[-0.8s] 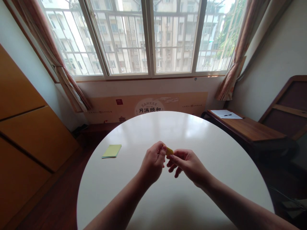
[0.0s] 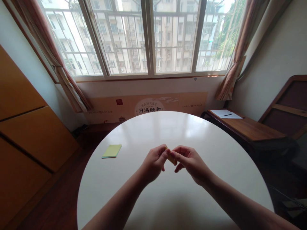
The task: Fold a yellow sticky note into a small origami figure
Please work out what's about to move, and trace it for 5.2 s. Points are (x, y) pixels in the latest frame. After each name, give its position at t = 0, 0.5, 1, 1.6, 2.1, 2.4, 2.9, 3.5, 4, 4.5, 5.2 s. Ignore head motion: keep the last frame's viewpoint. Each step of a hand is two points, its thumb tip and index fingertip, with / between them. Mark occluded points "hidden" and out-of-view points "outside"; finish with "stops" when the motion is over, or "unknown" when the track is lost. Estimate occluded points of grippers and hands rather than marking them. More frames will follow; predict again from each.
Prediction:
left hand: (171, 149)/(168, 160) (169, 150)/(170, 159) (171, 149)/(172, 152) (170, 149)/(170, 149) (169, 152)/(170, 154) (167, 152)/(170, 154) (167, 153)/(169, 154) (169, 154)/(172, 156) (169, 154)/(170, 158) (166, 151)/(168, 151) (166, 155)/(166, 162)

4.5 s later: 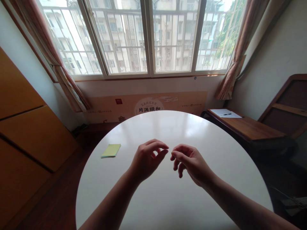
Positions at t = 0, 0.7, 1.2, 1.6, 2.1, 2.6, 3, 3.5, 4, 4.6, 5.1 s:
folded yellow sticky note: (172, 153) (169, 155) (170, 153) (168, 152) (169, 148) (167, 144) (166, 145) (169, 150) (169, 150) (169, 152) (168, 149)
left hand: (165, 150)/(167, 151) (166, 155)/(166, 162) (169, 150)/(165, 161) (168, 147)/(165, 158) (168, 146)/(169, 152) (165, 142)/(167, 145) (167, 148)/(169, 147) (169, 147)/(169, 150) (167, 145)/(167, 150) (166, 145)/(166, 151) (170, 152)/(169, 154)
right hand: (172, 152)/(173, 157) (170, 155)/(169, 160) (170, 153)/(171, 160) (169, 154)/(167, 158) (171, 150)/(169, 156) (174, 148)/(173, 149) (173, 149)/(172, 148) (172, 150)/(171, 152) (170, 151)/(169, 156) stops

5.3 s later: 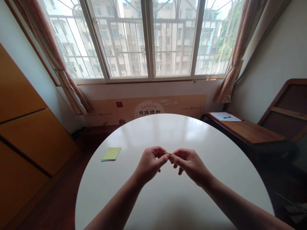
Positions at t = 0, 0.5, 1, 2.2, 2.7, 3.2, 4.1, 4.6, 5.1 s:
left hand: (170, 156)/(169, 159) (164, 150)/(162, 152) (169, 155)/(168, 157) (172, 156)/(172, 160) (169, 151)/(169, 156) (171, 151)/(170, 156) (171, 152)/(170, 151) (171, 152)/(170, 154) (172, 153)/(172, 153)
right hand: (170, 156)/(170, 161) (174, 153)/(174, 157) (170, 157)/(170, 160) (173, 152)/(172, 153) (172, 154)/(171, 157) (173, 152)/(171, 154) (171, 156)/(169, 155) (171, 155)/(170, 154) (173, 153)/(173, 147)

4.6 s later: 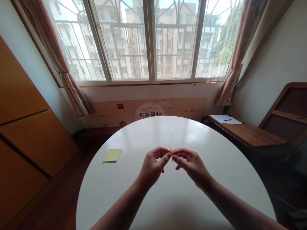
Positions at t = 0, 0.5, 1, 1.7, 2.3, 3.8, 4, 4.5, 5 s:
right hand: (172, 157)/(171, 157) (174, 155)/(174, 149) (174, 155)/(173, 157) (173, 156)/(172, 159) stops

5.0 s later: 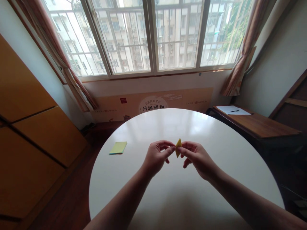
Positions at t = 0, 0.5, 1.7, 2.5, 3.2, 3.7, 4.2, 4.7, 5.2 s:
left hand: (177, 148)/(177, 148) (175, 149)/(174, 150) (178, 148)/(171, 148) (178, 149)/(170, 150) (178, 150)/(174, 150) stops
right hand: (177, 148)/(174, 149) (177, 149)/(172, 149) (177, 149)/(173, 150) (177, 150)/(173, 152) (177, 151)/(175, 155) stops

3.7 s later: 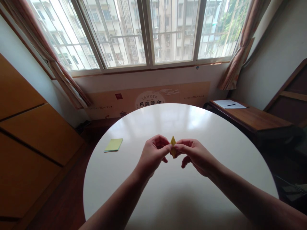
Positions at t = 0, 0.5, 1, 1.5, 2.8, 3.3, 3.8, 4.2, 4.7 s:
left hand: (174, 146)/(169, 147) (175, 146)/(171, 145) (174, 147)/(171, 146) (173, 147)/(171, 147) (175, 145)/(175, 150) (176, 147)/(174, 153) (176, 147)/(175, 154) (175, 148)/(173, 156) (171, 147)/(171, 152)
right hand: (173, 147)/(171, 152) (175, 147)/(172, 151) (174, 147)/(171, 151) (173, 147)/(171, 152) (177, 142)/(176, 147) (175, 145)/(177, 150) (177, 142)/(179, 148) (176, 144)/(178, 150) (172, 148)/(173, 154)

